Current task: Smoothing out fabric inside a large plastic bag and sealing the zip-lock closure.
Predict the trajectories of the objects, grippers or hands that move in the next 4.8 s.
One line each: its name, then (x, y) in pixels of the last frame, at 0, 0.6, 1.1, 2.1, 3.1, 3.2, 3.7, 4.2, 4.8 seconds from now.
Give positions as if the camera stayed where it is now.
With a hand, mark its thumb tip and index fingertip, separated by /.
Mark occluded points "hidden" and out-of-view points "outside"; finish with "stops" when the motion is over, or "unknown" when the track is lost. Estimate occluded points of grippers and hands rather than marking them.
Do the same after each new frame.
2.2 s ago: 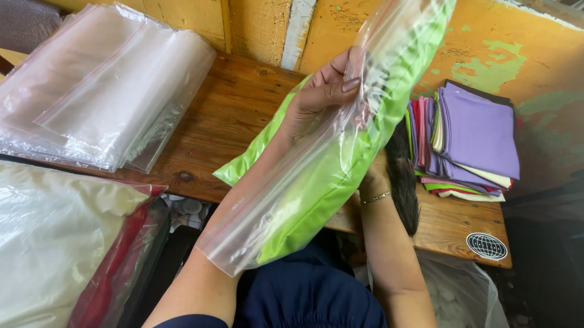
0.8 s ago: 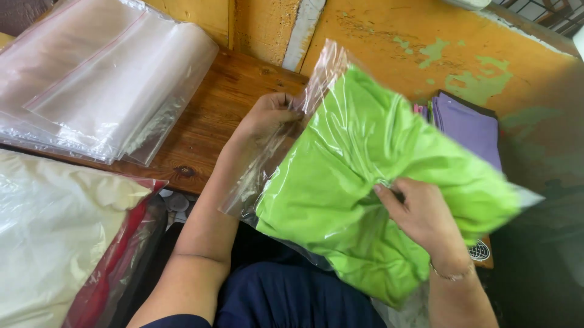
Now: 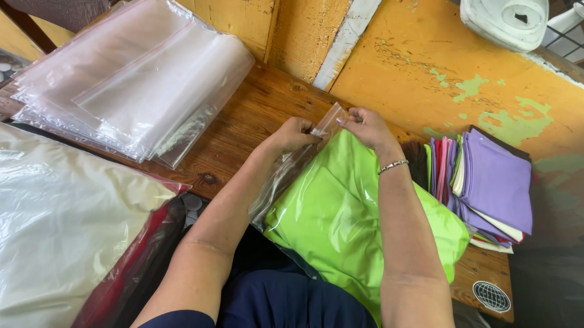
right hand: (337, 121)/(349, 113) (338, 115)/(347, 103) (334, 116)/(339, 114) (331, 113)/(335, 111) (328, 115)/(333, 113) (328, 116)/(333, 114) (323, 121)/(327, 117) (326, 127)/(333, 116) (319, 133)/(327, 113)

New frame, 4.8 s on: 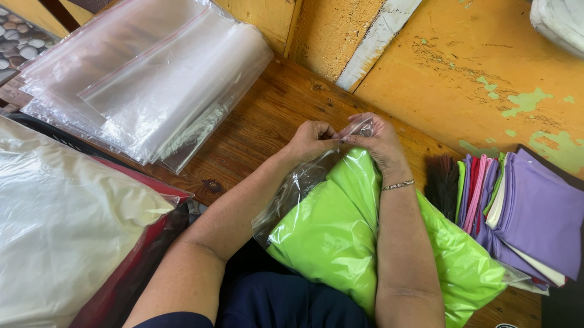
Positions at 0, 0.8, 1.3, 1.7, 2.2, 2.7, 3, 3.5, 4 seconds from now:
right hand: (336, 146)/(348, 123) (347, 138)/(359, 120) (336, 146)/(349, 115) (342, 143)/(355, 116) (342, 142)/(354, 116) (341, 144)/(354, 116) (351, 130)/(381, 87) (353, 146)/(353, 140) (349, 145)/(351, 146)

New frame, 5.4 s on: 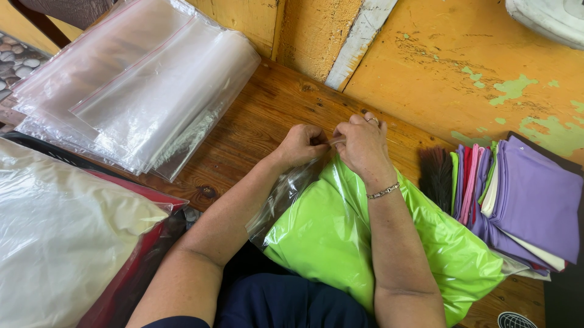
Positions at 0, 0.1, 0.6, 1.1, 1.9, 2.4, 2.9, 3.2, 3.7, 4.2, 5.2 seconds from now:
left hand: (328, 147)/(327, 145) (327, 146)/(327, 144) (328, 148)/(327, 145) (329, 145)/(326, 144) (328, 147)/(328, 144) (325, 151)/(324, 152) (323, 155)/(326, 154) (324, 151)/(321, 153) (324, 157)/(323, 156) (319, 159)/(318, 159) (325, 155)/(324, 158)
right hand: (339, 147)/(337, 141) (337, 147)/(337, 143) (337, 144)/(338, 146) (338, 146)/(339, 146) (337, 145)/(336, 146) (343, 144)/(343, 144) (337, 148)/(335, 145) (338, 149)/(337, 148) (330, 150)/(328, 150) (332, 157)/(329, 148) (328, 155)/(327, 161)

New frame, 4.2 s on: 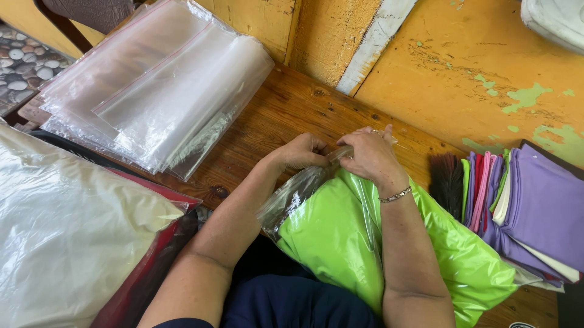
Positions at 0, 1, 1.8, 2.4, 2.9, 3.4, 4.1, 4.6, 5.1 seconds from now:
clear zip-lock bag with lime green fabric: (378, 232) (378, 226) (381, 235) (384, 237) (386, 244) (391, 251) (393, 252) (397, 252) (396, 266)
left hand: (330, 162)/(328, 162) (336, 158)/(335, 161) (330, 172)/(325, 179) (317, 175)/(314, 176) (328, 175)/(325, 177) (295, 193)/(285, 198) (283, 186)/(273, 195) (294, 195)/(290, 197) (294, 201)/(290, 204)
right hand: (343, 160)/(339, 151) (339, 159)/(338, 164) (345, 164)/(343, 169) (340, 167)/(338, 166) (336, 171)/(337, 168) (342, 169)/(344, 165) (351, 165)/(352, 159) (357, 167)/(355, 161) (313, 203)/(306, 191)

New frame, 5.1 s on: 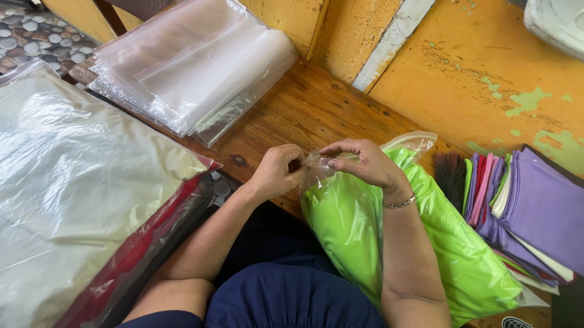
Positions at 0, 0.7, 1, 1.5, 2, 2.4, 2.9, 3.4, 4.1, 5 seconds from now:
clear zip-lock bag with lime green fabric: (397, 230) (397, 230) (397, 229) (399, 229) (404, 231) (420, 198) (431, 143) (344, 131) (314, 153) (304, 157)
left hand: (306, 168)/(303, 170) (311, 174)/(310, 174) (315, 176)/(314, 175) (311, 182)/(312, 181) (310, 158)/(307, 160) (331, 93)/(324, 99) (365, 181)/(366, 151) (353, 74)/(362, 77) (399, 166)/(397, 146) (427, 153)/(419, 150)
right hand: (325, 164)/(319, 157) (322, 169)/(322, 172) (316, 173)/(312, 161) (326, 178)/(322, 156) (385, 158)/(387, 134) (441, 83)/(438, 81) (549, 43)/(542, 43) (430, 183)/(428, 185) (417, 175)/(418, 177) (415, 177)/(410, 179)

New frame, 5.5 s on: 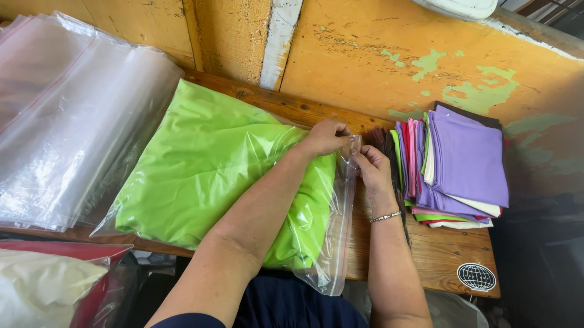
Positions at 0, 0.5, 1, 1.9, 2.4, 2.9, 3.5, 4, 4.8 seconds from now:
left hand: (351, 142)/(350, 142) (354, 137)/(352, 138) (351, 126)/(349, 127) (359, 146)/(358, 146) (350, 126)/(349, 126) (355, 131)/(354, 131) (349, 127)/(348, 126) (343, 114)/(344, 113) (317, 102)/(316, 104)
right hand: (352, 151)/(352, 153) (350, 150)/(351, 159) (343, 159)/(342, 171) (354, 149)/(352, 151) (345, 172)/(345, 176) (352, 156)/(350, 161) (353, 181)/(350, 189) (349, 171)/(346, 184) (332, 228)/(333, 240)

